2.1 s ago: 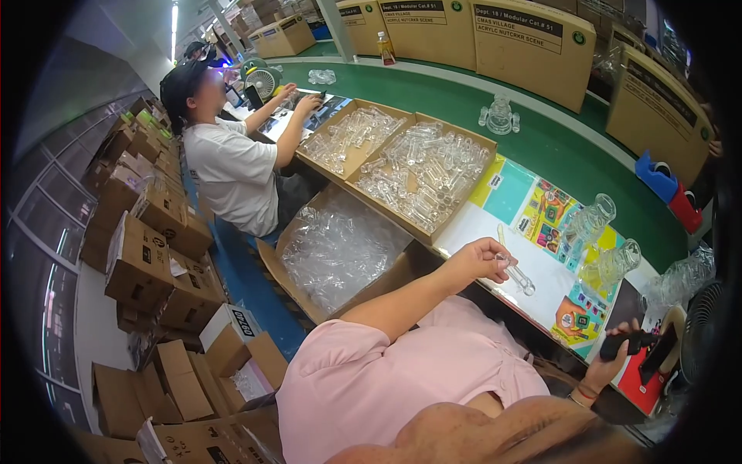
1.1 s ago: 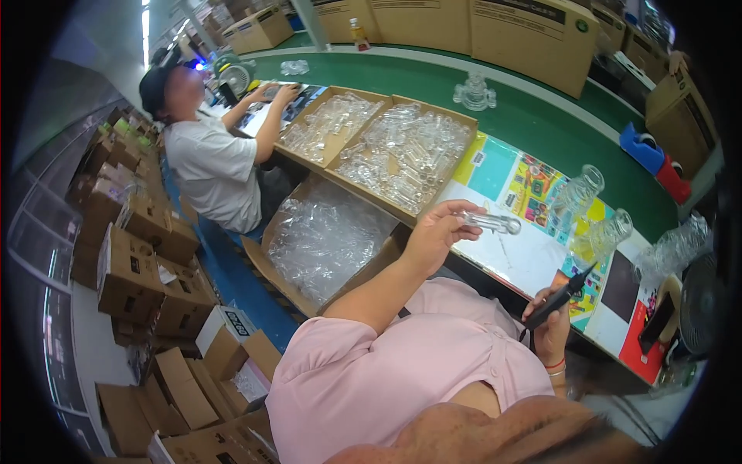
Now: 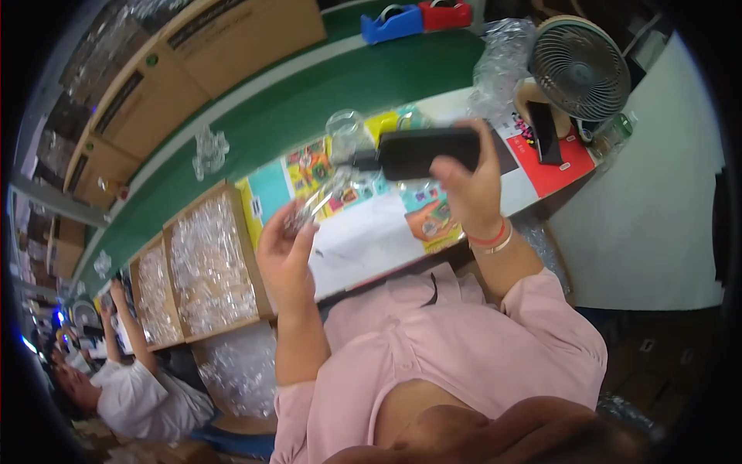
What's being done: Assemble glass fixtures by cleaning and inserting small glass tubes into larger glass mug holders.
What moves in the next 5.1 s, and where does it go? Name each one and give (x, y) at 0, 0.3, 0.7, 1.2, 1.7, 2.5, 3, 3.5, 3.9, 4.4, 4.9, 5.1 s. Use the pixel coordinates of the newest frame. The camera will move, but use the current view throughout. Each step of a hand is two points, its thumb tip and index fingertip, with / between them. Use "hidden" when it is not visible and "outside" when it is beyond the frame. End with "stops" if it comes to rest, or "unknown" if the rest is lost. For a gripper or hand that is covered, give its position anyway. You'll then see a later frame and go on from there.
black squeeze bottle: (423, 153) (421, 129) (409, 208) (408, 242) (408, 238) (411, 251) (410, 299) (414, 318) (411, 317) (410, 303) (405, 289) (407, 286)
small clear tube with ball end: (321, 198) (324, 215) (326, 244) (331, 250) (335, 247) (334, 251) (332, 262) (331, 283) (325, 283) (330, 276) (327, 271) (325, 270)
left hand: (310, 229)/(293, 207) (330, 242)/(308, 218) (337, 269)/(313, 246) (344, 276)/(319, 256) (344, 278)/(321, 259) (343, 280)/(325, 262) (343, 279)/(324, 258) (345, 294)/(323, 264) (343, 293)/(317, 266) (339, 285)/(313, 263) (341, 282)/(318, 254) (342, 281)/(317, 255)
right hand: (438, 164)/(446, 127) (470, 124)/(438, 113) (433, 192)/(407, 165) (421, 243)/(416, 196) (417, 238)/(407, 198) (415, 249)/(413, 210) (405, 314)/(424, 279) (417, 349)/(438, 309) (408, 343)/(431, 306) (408, 321)/(430, 287) (406, 315)/(422, 269) (405, 310)/(424, 267)

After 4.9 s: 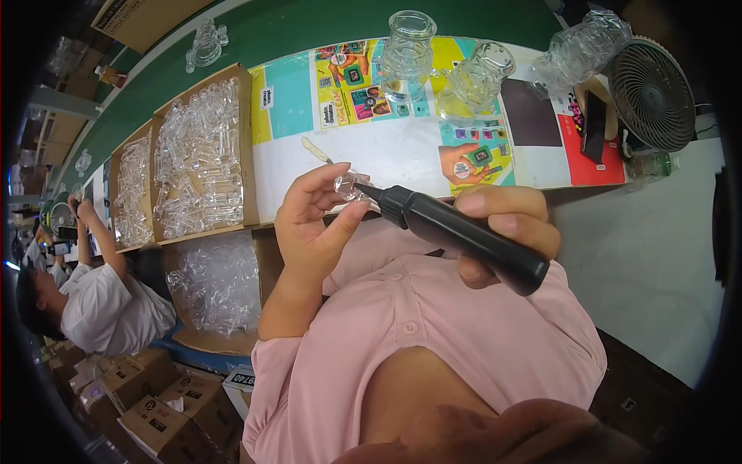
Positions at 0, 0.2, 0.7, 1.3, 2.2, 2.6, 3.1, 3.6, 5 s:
black squeeze bottle: (466, 238) (468, 235) (484, 202) (506, 132) (516, 138) (504, 144) (522, 158) (523, 174) (506, 224)
small clear tube with ball end: (352, 187) (351, 186) (362, 183) (332, 115) (326, 111) stops
small clear tube with ball end: hidden hidden hidden hidden hidden (279, 161) (372, 178) (407, 195) (403, 192)
left hand: (361, 204)/(339, 164) (362, 203)/(338, 165) (367, 201)/(343, 165) (334, 103)/(323, 92) (201, 137)/(188, 140) (280, 164)/(265, 138) (360, 194)/(352, 175) (384, 224)/(379, 182) (391, 232)/(377, 198)
right hand: (453, 271)/(500, 220) (451, 263)/(504, 218) (479, 229)/(508, 164) (541, 123)/(513, 105) (548, 127)/(517, 103) (543, 127)/(510, 105) (558, 146)/(527, 124) (564, 159)/(530, 133) (511, 235)/(526, 182)

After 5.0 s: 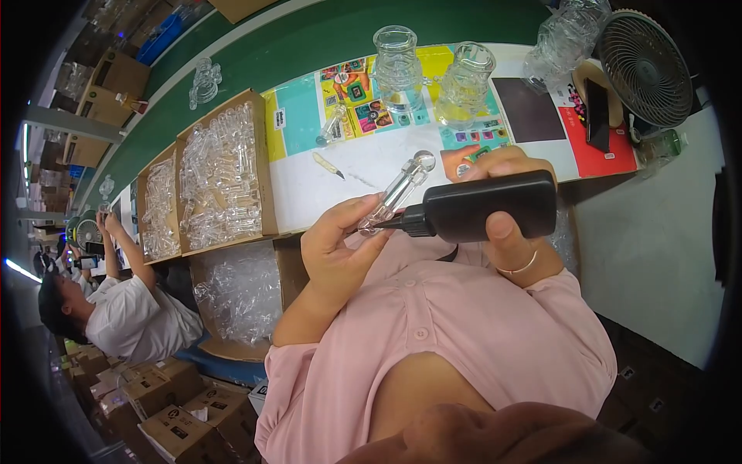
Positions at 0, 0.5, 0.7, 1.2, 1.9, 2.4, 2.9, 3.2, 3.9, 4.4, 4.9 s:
black squeeze bottle: (483, 209) (475, 222) (471, 240) (470, 269) (459, 278) (461, 265) (479, 141) (538, 121) (567, 116) (556, 116) (556, 116)
small clear tube with ball end: (397, 193) (388, 197) (384, 200) (372, 226) (391, 226) (375, 205) (383, 191) (396, 188) (397, 164) (388, 173) (397, 203)
left hand: (389, 231)/(372, 199) (383, 228)/(373, 195) (381, 228)/(371, 194) (381, 241)/(361, 198) (379, 241)/(354, 211) (374, 235)/(348, 217) (383, 215)/(363, 195) (387, 202)/(375, 179) (403, 177)/(386, 149) (391, 182)/(380, 156) (397, 190)/(390, 155)
right hand: (489, 219)/(500, 166) (473, 238)/(492, 184) (461, 259)/(489, 213) (459, 301)/(491, 261) (454, 285)/(485, 284) (454, 302)/(490, 259) (507, 122)/(484, 119) (546, 116)/(528, 113) (565, 122)/(548, 104) (511, 140)/(491, 137) (412, 196)/(397, 165)

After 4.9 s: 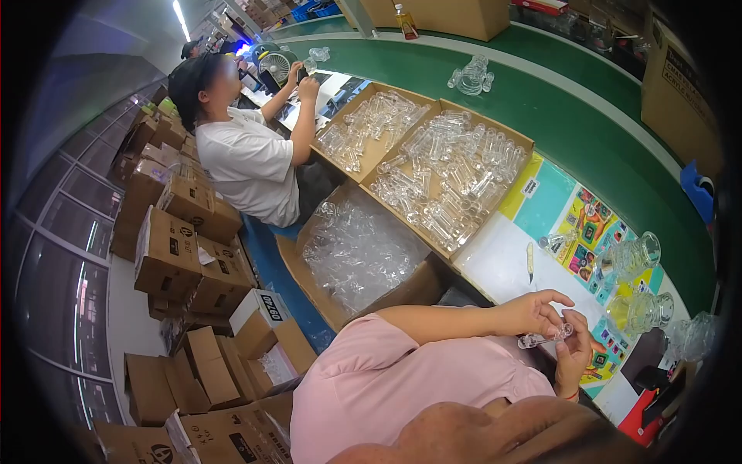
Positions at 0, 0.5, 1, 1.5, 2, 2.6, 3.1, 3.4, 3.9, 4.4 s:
small clear tube with ball end: (545, 336) (573, 343) (565, 350) (568, 350) (569, 364) (565, 358) (583, 360) (577, 358) (578, 359) hidden
large clear mug-shaped body: (627, 259) (627, 259) (637, 256) (635, 258) (607, 271) (552, 307) (554, 312) stops
left hand: (555, 331)/(571, 303) (578, 286)/(587, 257) (633, 296)/(657, 249) (626, 295)/(642, 224) (591, 307)/(610, 246) (536, 333)/(550, 272) (526, 336)/(555, 271) (525, 334)/(554, 290) stops
right hand: (558, 345)/(569, 315) (580, 352)/(586, 331) (569, 358)/(580, 337) (572, 359)/(583, 338) (573, 372)/(586, 351) (574, 366)/(583, 346) (592, 363)/(599, 344) stops

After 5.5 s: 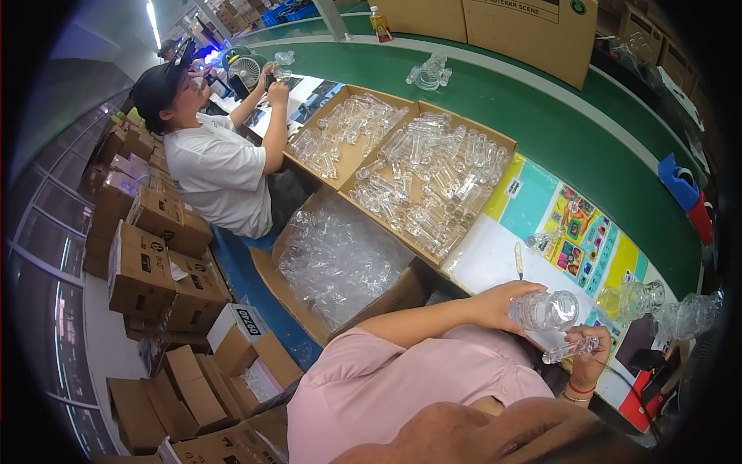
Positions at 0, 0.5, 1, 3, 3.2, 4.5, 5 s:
small clear tube with ball end: (570, 350) (569, 354) (565, 331) hidden (564, 353) (559, 376) (547, 351)
large clear mug-shaped body: (544, 311) (543, 312) (519, 266) (526, 419) (561, 309) (557, 335) (536, 421)
left hand: (519, 336)/(544, 287) (518, 340)/(541, 291) (500, 298)/(516, 266) (489, 410)/(544, 381) (549, 356)/(564, 309) (533, 378)/(556, 317) (491, 430)/(566, 379)
right hand: (583, 354)/(587, 330) (582, 354)/(587, 332) (578, 327)/(586, 304) (580, 387)/(544, 368) (596, 287)/(569, 283) (605, 324)/(570, 304) (574, 386)/(544, 349)

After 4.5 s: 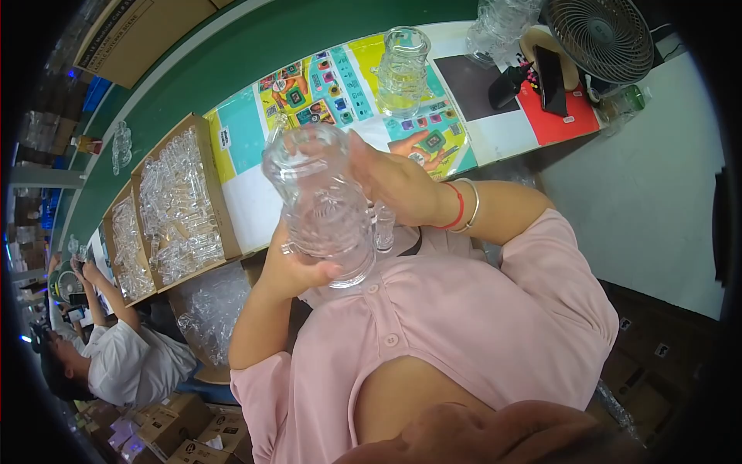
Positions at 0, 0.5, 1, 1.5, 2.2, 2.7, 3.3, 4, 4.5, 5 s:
small clear tube with ball end: (275, 138) (275, 138) (275, 138) (275, 138) (275, 138) (304, 129) (374, 207) (396, 224) (402, 217) (407, 212)
small clear tube with ball end: (384, 229) (348, 223) (316, 218) (290, 215) (220, 245) (228, 258) (271, 264) hidden hidden (328, 240)
large clear mug-shaped body: (325, 209) (409, 292) (414, 323) (250, 222) (224, 219) (236, 226) (292, 212) (341, 225) (375, 294) (354, 185)
left hand: (337, 272)/(327, 186) (392, 331)/(382, 230) (395, 342)/(410, 258) (255, 245)/(250, 201) (218, 247)/(220, 211) (235, 255)/(225, 220) (306, 265)/(281, 205) (343, 275)/(312, 210) (320, 171)/(349, 164) (296, 172)/(338, 164)
right hand: (351, 143)/(311, 169) (396, 229)/(334, 229) (452, 281)/(380, 307) (305, 196)/(288, 150) (294, 188)/(283, 160) (306, 142)/(296, 127) (372, 211)/(351, 182) (368, 172)/(323, 162) (412, 285)/(338, 283) (362, 135)/(328, 157)

